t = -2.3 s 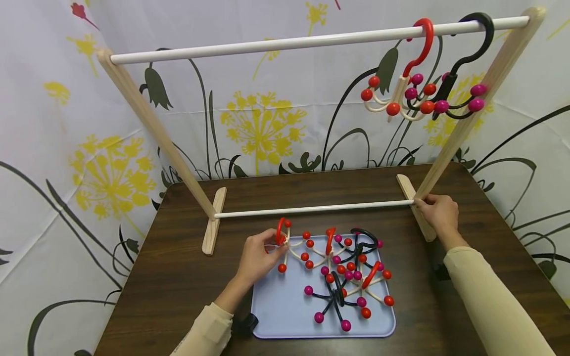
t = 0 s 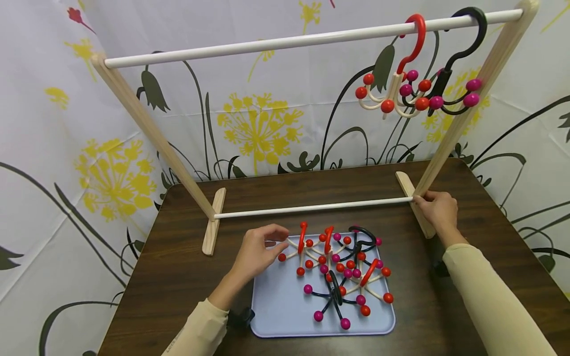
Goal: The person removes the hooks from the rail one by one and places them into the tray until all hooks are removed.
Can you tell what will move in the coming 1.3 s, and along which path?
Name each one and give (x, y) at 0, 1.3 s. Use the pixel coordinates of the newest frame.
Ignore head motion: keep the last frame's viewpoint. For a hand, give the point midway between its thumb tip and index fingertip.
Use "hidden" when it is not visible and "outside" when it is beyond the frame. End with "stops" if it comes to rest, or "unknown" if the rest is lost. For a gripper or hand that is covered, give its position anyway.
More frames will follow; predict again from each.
left hand: (278, 238) (357, 87)

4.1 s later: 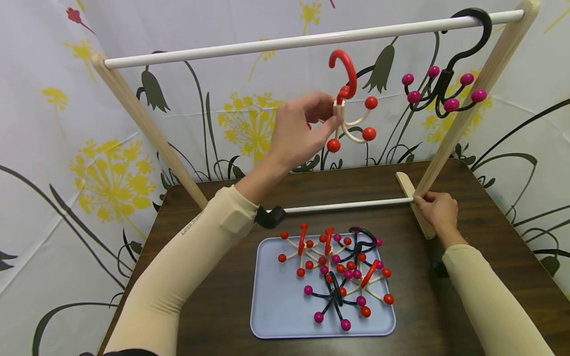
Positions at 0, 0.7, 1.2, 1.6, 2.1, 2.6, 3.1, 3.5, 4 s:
red and cream hook with red balls: (340, 109) (268, 208) (256, 250) (264, 256) (271, 255) (275, 256) stops
left hand: (329, 115) (261, 206) (246, 247) (253, 254) (260, 254) (265, 254) (264, 254) (256, 255) (243, 238)

